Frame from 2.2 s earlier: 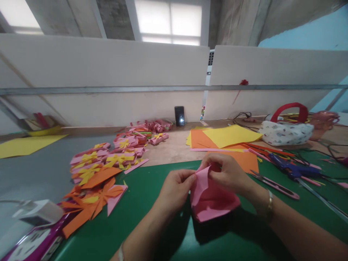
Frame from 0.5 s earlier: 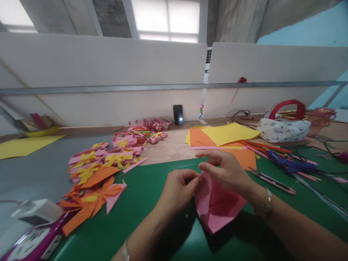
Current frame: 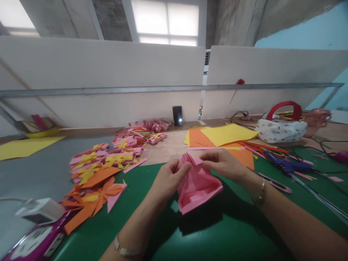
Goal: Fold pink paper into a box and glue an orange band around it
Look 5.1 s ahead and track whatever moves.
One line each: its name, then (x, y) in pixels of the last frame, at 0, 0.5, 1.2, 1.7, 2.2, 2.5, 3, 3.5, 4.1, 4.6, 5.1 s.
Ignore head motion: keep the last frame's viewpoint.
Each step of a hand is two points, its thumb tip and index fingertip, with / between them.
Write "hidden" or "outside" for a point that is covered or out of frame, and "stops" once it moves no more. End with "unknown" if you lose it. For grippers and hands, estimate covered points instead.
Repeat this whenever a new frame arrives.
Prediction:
pink folded paper box: (197, 185) (189, 190) (195, 193) (196, 195) (197, 197) (198, 198) (198, 200) (201, 204) (195, 199) (196, 207) (196, 205)
left hand: (192, 164)/(194, 168) (193, 165)/(194, 166) (188, 175)/(191, 164) (186, 175)/(190, 171) (187, 176)/(192, 172) (190, 177)/(192, 172) (183, 179)/(191, 179) (194, 180)/(198, 173) (187, 178)/(185, 172) (189, 183)/(190, 178) (192, 182)/(190, 174)
right hand: (200, 163)/(196, 164) (193, 176)/(191, 168) (202, 169)/(193, 165) (199, 169)/(194, 169) (205, 174)/(198, 172) (203, 170)/(200, 169) (201, 168)/(194, 168) (199, 178)/(199, 174) (197, 171)/(193, 169) (203, 178)/(202, 179) (203, 175)/(196, 176)

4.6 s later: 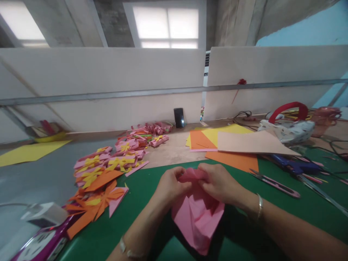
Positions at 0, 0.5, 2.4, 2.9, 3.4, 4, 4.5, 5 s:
pink folded paper box: (198, 212) (198, 210) (191, 203) (196, 204) (191, 200) (187, 200) (189, 196) (189, 195)
left hand: (190, 187)/(192, 182) (194, 186)/(192, 178) (186, 170)/(186, 179) (193, 168)/(192, 178) (180, 174)/(188, 171) (184, 179)/(188, 172) (183, 175)/(186, 158) (189, 171)/(186, 163)
right hand: (205, 181)/(204, 182) (205, 178)/(198, 180) (199, 194)/(194, 183) (201, 174)/(199, 173) (196, 178)/(195, 182) (201, 182)/(207, 189) (196, 177)/(196, 178) (197, 174)/(197, 176)

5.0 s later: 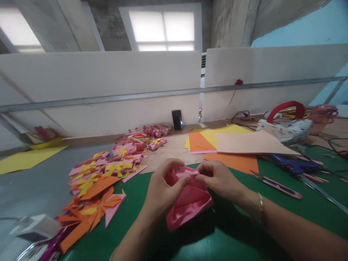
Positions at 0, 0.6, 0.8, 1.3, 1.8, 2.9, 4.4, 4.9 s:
pink folded paper box: (188, 200) (190, 202) (190, 204) (190, 205) (189, 211) (192, 192) (192, 183) (194, 171)
left hand: (188, 176)/(185, 167) (185, 171)/(184, 176) (189, 173)/(188, 178) (188, 173)/(187, 175) (190, 175)/(184, 169) (186, 188)/(187, 193) (188, 189)/(187, 182) (176, 162)/(176, 164)
right hand: (196, 178)/(197, 180) (197, 177)/(195, 174) (194, 178)/(194, 179) (196, 177)/(198, 179) (191, 180)/(192, 185) (196, 181)/(202, 182) (199, 180)/(200, 182) (203, 178)/(198, 173)

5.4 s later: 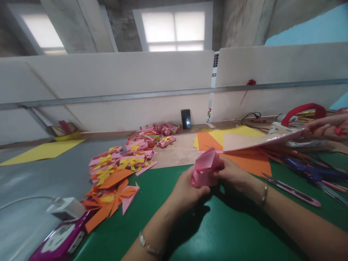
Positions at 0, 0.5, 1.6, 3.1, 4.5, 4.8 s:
pink folded paper box: (207, 168) (199, 164) hidden (198, 162) (203, 158) (203, 159)
left hand: (215, 192)/(213, 172) (201, 176)/(192, 153) unknown
right hand: (208, 176)/(203, 166) (203, 177)/(200, 174) (214, 161)/(210, 161) (216, 180)/(210, 178) (213, 170)/(213, 143) (216, 166)/(211, 145)

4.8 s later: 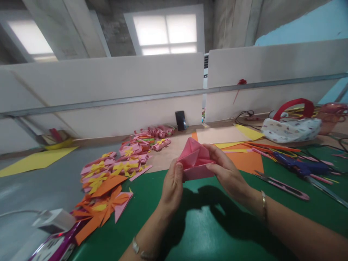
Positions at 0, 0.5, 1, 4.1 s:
pink folded paper box: (195, 160) (193, 164) (198, 185) hidden
blue hot glue gun: (301, 167) (301, 167) (301, 167) (213, 185)
left hand: (181, 162)/(189, 161) (182, 160)/(185, 168) (191, 166)/(190, 175) unknown
right hand: (207, 166)/(202, 147) (204, 170)/(198, 157) (195, 174)/(193, 173) (218, 194)/(215, 195)

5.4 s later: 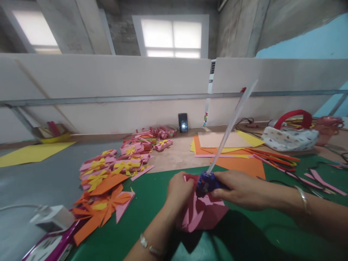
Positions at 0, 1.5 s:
pink folded paper box: (201, 207) (203, 216)
blue hot glue gun: (209, 184) (218, 189)
right hand: (214, 193)/(212, 193) (228, 198)/(222, 198)

